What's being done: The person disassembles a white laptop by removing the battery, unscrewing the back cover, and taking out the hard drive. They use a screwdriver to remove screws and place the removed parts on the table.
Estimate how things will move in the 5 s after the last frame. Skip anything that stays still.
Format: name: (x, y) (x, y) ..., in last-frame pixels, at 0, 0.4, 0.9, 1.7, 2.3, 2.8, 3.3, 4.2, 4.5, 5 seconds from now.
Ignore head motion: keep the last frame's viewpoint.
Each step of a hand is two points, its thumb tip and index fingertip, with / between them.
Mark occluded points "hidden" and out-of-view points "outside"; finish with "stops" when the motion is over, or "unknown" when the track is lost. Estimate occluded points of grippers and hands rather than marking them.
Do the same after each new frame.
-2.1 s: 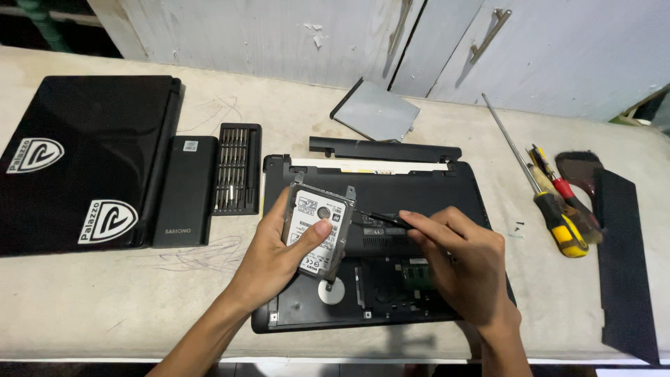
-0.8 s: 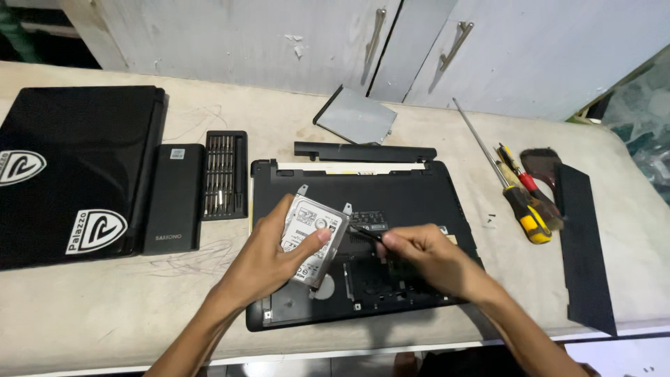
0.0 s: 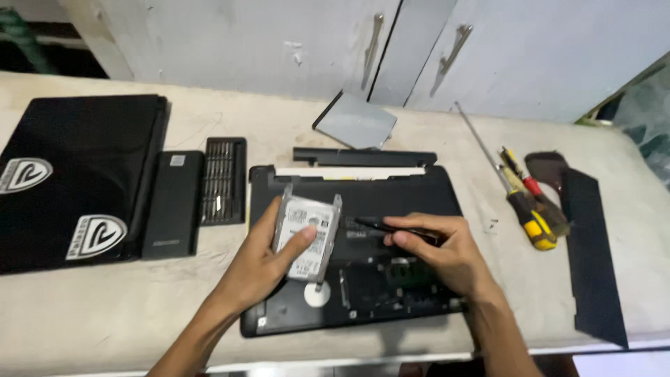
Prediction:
slim black precision screwdriver: (396, 229) (398, 235) (395, 238) (396, 238) (395, 241) (393, 233) (391, 227) (323, 245) (320, 256) (530, 230)
left hand: (312, 228)/(313, 196) (321, 233)/(322, 209) (321, 234)/(321, 211) (320, 234)/(323, 209) (321, 236)/(321, 207) (317, 233)/(321, 217) (304, 227)/(291, 194) (308, 237)/(313, 240) (309, 239)/(319, 243) (320, 247)/(276, 169)
right hand: (395, 236)/(385, 224) (389, 241)/(386, 231) (400, 233)/(390, 242) (392, 244)/(390, 235) (389, 243)/(386, 238) (383, 240)/(381, 228) (382, 235)/(382, 225) (333, 239)/(315, 222) (319, 241)/(318, 236) (513, 231)/(522, 237)

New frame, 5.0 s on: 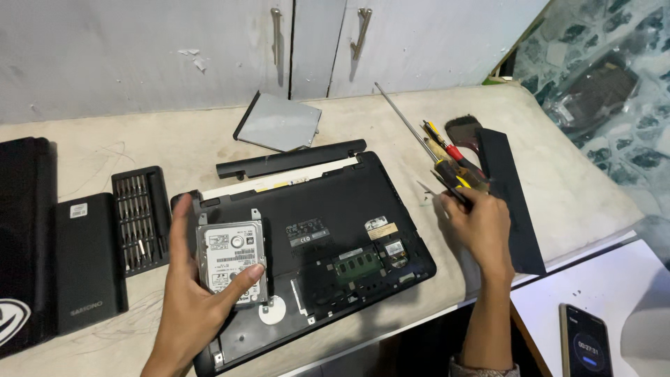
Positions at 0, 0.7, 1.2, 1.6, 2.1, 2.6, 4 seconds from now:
silver hard drive in metal bracket: (232, 263) (214, 255) (210, 252) (212, 252) (216, 252) (218, 253) (225, 252)
slim black precision screwdriver: (454, 192) (440, 202) (299, 273) (297, 273) (304, 276) (300, 279) (321, 272)
left hand: (257, 269)/(191, 198) (233, 257)/(207, 215) (232, 258)/(200, 219) (235, 258)/(203, 219) (239, 257)/(198, 217) (239, 258)/(206, 223) (239, 254)/(210, 222)
right hand: (440, 196)/(449, 199) (427, 206)/(418, 187) (310, 273)/(292, 262) (309, 276)/(291, 266) (311, 282)/(295, 267) (297, 288)/(302, 296) (312, 281)/(312, 271)

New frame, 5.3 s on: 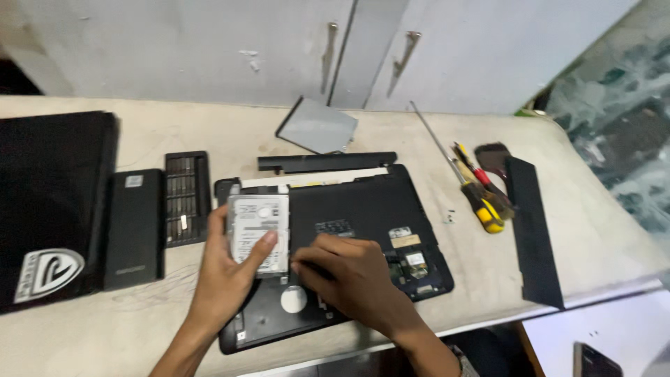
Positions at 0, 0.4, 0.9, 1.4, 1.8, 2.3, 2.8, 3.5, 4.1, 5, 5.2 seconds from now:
silver hard drive in metal bracket: (260, 234) (276, 231) (278, 255) (265, 246) (261, 246) (260, 243) (259, 251) (266, 255) (272, 258) stops
slim black precision screwdriver: (319, 271) (523, 246) (514, 240) (502, 223) (493, 209) (436, 217) (387, 229) (341, 238) (347, 247) (360, 241) (357, 241)
left hand: (273, 238)/(246, 207) (286, 257)/(246, 196) (276, 253)/(266, 229) (265, 238)/(262, 204) (262, 234)/(250, 200) (259, 230)/(263, 207) (272, 239)/(265, 201) (277, 246)/(235, 211) (286, 253)/(240, 214) (291, 246)/(246, 212) (290, 245)/(254, 216)
right hand: (297, 262)/(300, 263) (466, 216)/(465, 216) (461, 217)/(457, 215) (457, 217)/(459, 213) (468, 210)/(469, 200) (434, 220)/(430, 213) (381, 233)/(364, 212) (353, 242)/(343, 230) (350, 253)/(336, 254) (350, 249)/(354, 239) (359, 238)/(357, 247)

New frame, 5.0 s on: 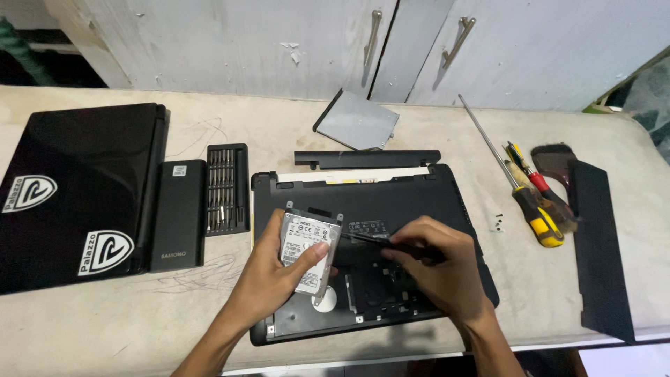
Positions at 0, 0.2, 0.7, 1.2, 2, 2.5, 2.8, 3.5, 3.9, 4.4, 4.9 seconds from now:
silver hard drive in metal bracket: (308, 252) (308, 253) (308, 254) (307, 254) (313, 258) (306, 255) (304, 254) (307, 255) (306, 255) (293, 234) (290, 235)
slim black precision screwdriver: (396, 245) (392, 245) (394, 247) (391, 247) (510, 261) (583, 269) (578, 266) (572, 263) (561, 216) (524, 246) (399, 279)
left hand: (323, 245)/(281, 207) (322, 244)/(289, 211) (325, 243)/(314, 214) (324, 245)/(294, 204) (328, 248)/(320, 219) (323, 248)/(279, 211) (322, 248)/(277, 210) (328, 247)/(310, 212) (325, 246)/(315, 217) (309, 236)/(299, 210) (305, 231)/(293, 205)
right hand: (384, 253)/(390, 243) (394, 242)/(392, 251) (394, 242)/(387, 246) (393, 243)/(381, 244) (351, 242)/(349, 241) (516, 223)/(516, 224) (514, 225)/(512, 227) (510, 225)/(508, 228) (545, 215)/(538, 206) (524, 248)/(521, 240) (393, 281)/(378, 261)

